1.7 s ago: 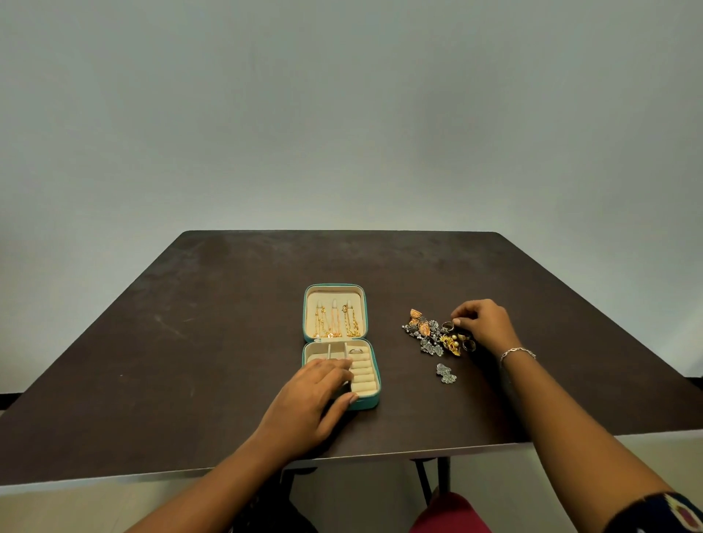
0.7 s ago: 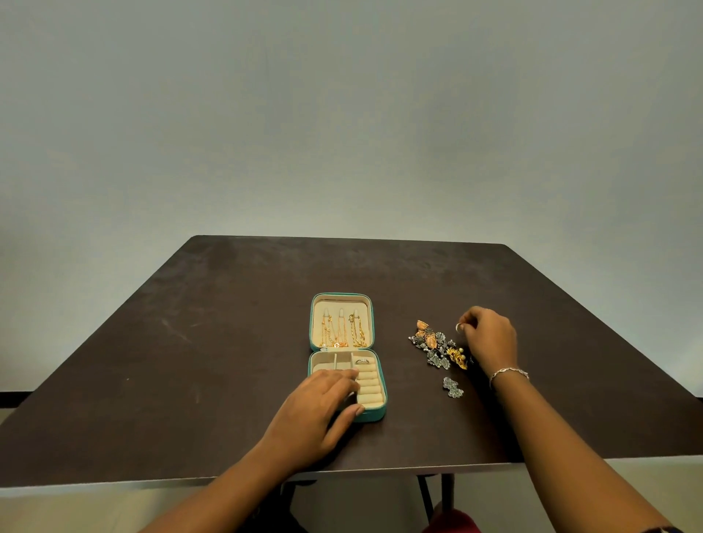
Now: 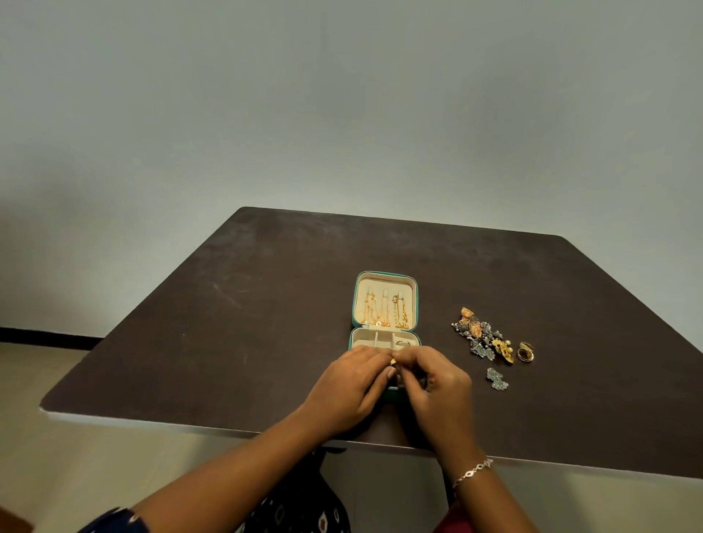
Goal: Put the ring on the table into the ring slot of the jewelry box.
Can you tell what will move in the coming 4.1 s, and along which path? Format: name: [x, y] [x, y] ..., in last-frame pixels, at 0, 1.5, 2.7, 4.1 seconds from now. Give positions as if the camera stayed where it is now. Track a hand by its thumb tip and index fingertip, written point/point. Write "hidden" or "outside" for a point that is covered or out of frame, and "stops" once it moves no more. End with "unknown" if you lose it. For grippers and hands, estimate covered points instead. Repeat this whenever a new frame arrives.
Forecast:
gold ring: [393, 360] [403, 347] stops
gold ring: [525, 351] [525, 351] [524, 351] [397, 363]
right hand: [400, 366]/[395, 362] [408, 349]/[401, 333] [525, 362]/[522, 352] [395, 367]/[395, 366]

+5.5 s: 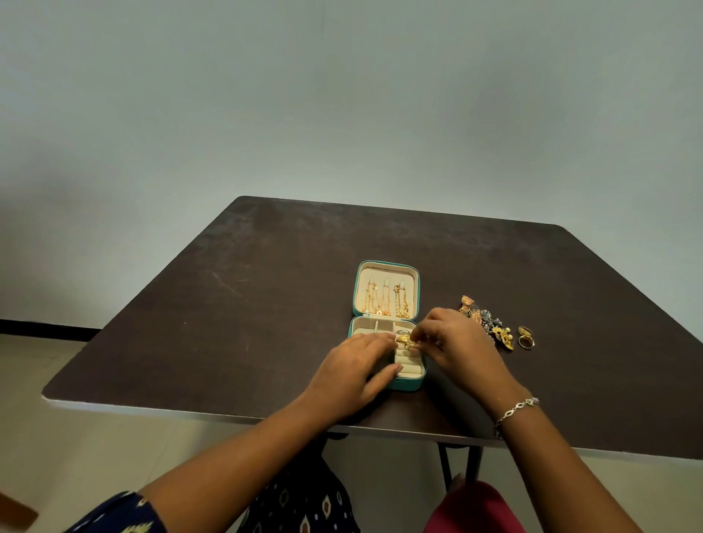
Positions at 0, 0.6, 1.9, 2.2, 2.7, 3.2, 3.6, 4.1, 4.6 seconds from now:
gold ring: [526, 342] [526, 342] [526, 342] [527, 341] [528, 338] [403, 341] [399, 354] [412, 350] [406, 354]
right hand: [412, 337]/[407, 327] [423, 354]/[412, 347] [530, 332]/[522, 324] [530, 337]/[527, 332] [530, 334]/[528, 334] [413, 343]/[414, 345] [405, 357]/[402, 352] [413, 351]/[414, 345] [409, 357]/[410, 349]

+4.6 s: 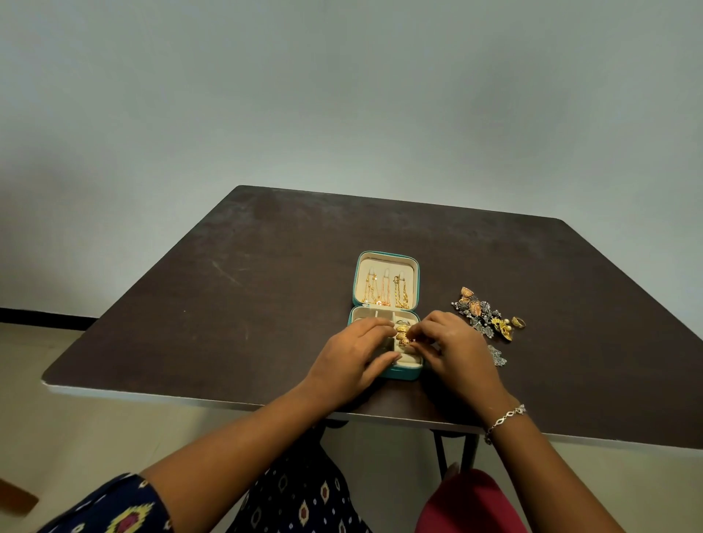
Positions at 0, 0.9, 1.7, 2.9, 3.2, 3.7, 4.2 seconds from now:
gold ring: [518, 322] [518, 322] [518, 319] [399, 344] [412, 344] [405, 349] [408, 341]
right hand: [409, 346]/[409, 339] [448, 337]/[437, 331] [520, 318]/[518, 321] [401, 350]/[400, 343] [416, 349]/[412, 341] [416, 362]/[409, 352] [431, 355]/[415, 348]

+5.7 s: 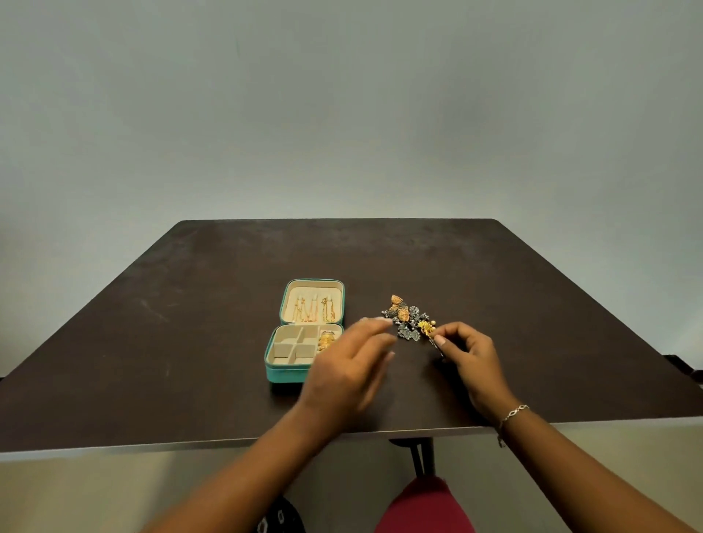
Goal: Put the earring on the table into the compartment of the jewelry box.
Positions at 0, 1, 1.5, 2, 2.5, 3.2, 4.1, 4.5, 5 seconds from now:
silver earring: [437, 344] [438, 345] [435, 343] [434, 345] [418, 343] [431, 339] [418, 350] [420, 354] [401, 345]
silver earring: [409, 333] [404, 330] [406, 326] [412, 328] [412, 332] [419, 345] [412, 348] [411, 354] [337, 332]
left hand: [389, 348]/[391, 336] [397, 315]/[396, 319] [403, 312]/[402, 318] [412, 321]/[412, 327] [414, 324]/[411, 323] [413, 345]/[423, 343] [412, 337]/[417, 343] [411, 350]/[414, 343] [335, 328]/[349, 320]
right hand: [434, 337]/[430, 339] [438, 335]/[433, 331] [436, 341]/[439, 343] [437, 342]/[423, 338] [414, 349]/[412, 339] [428, 345]/[438, 338] [416, 348]/[419, 345] [422, 349]/[415, 337] [431, 311]/[399, 333]

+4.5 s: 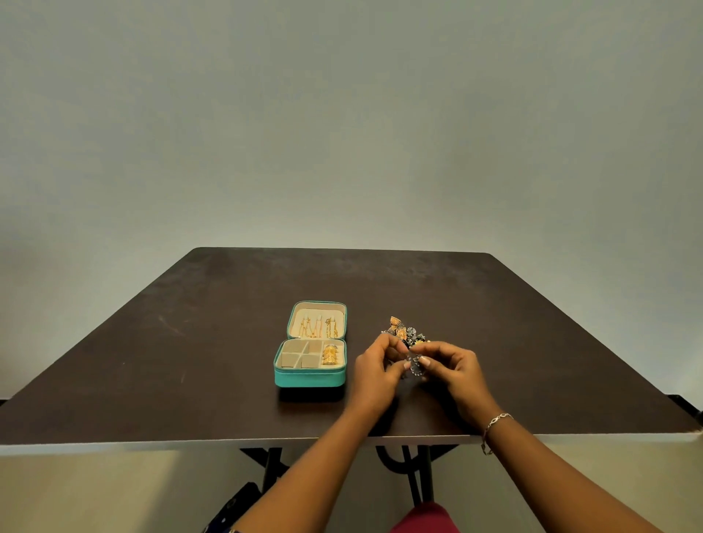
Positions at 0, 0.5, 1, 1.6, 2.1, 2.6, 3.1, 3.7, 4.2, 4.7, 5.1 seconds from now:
silver earring: [416, 366] [398, 356] [343, 345] [293, 346] stops
silver earring: [408, 364] [342, 339] [271, 343] [273, 360] [270, 357] [273, 357] [291, 347] stops
left hand: [408, 362]/[410, 354] [339, 336]/[351, 328] [268, 343]/[276, 334] [272, 359]/[275, 347] [270, 359]/[269, 336] [275, 358]/[268, 332] [263, 361]/[271, 337] [265, 361]/[271, 337] [275, 368]/[282, 355] [375, 385]/[384, 370] [385, 335]/[392, 328]
right hand: [418, 361]/[411, 350] [426, 325]/[396, 344] [348, 337]/[336, 331] [295, 339]/[291, 335] [295, 344]/[293, 341] [276, 351]/[271, 348] [291, 335]/[286, 341] [295, 335]/[284, 334] [415, 357]/[408, 353] [433, 352]/[430, 346] [428, 342]/[424, 332]

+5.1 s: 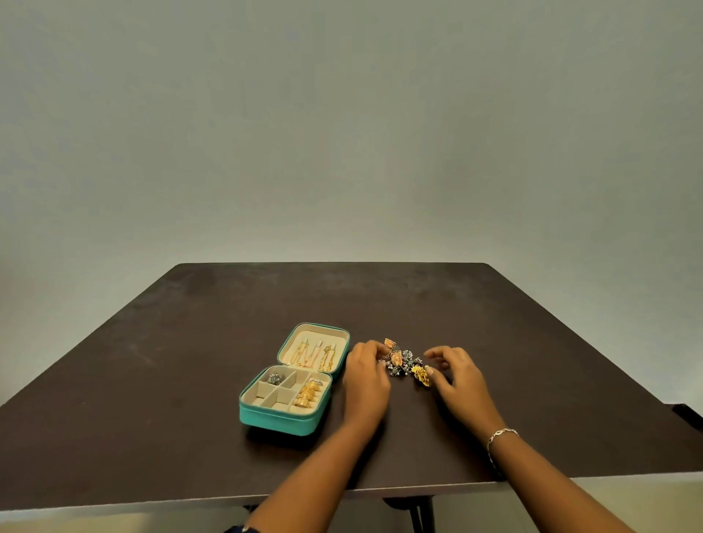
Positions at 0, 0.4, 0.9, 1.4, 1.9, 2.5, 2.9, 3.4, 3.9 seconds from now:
long dangling silver earring: [409, 358] [409, 358] [411, 354] [433, 355] [444, 342] [458, 374] stops
left hand: [379, 363]/[387, 355] [372, 343]/[382, 334] [382, 342]/[384, 345] [380, 338]/[382, 341] [377, 345]/[385, 344] [367, 356]/[379, 348] [370, 363]/[385, 358] [373, 354]/[362, 332] [370, 343]/[374, 342]
right hand: [427, 370]/[422, 359] [417, 349]/[409, 342] [410, 345]/[411, 347] [438, 346]/[433, 347] [443, 327]/[439, 326] [465, 351]/[464, 347] [465, 356]/[463, 352] stops

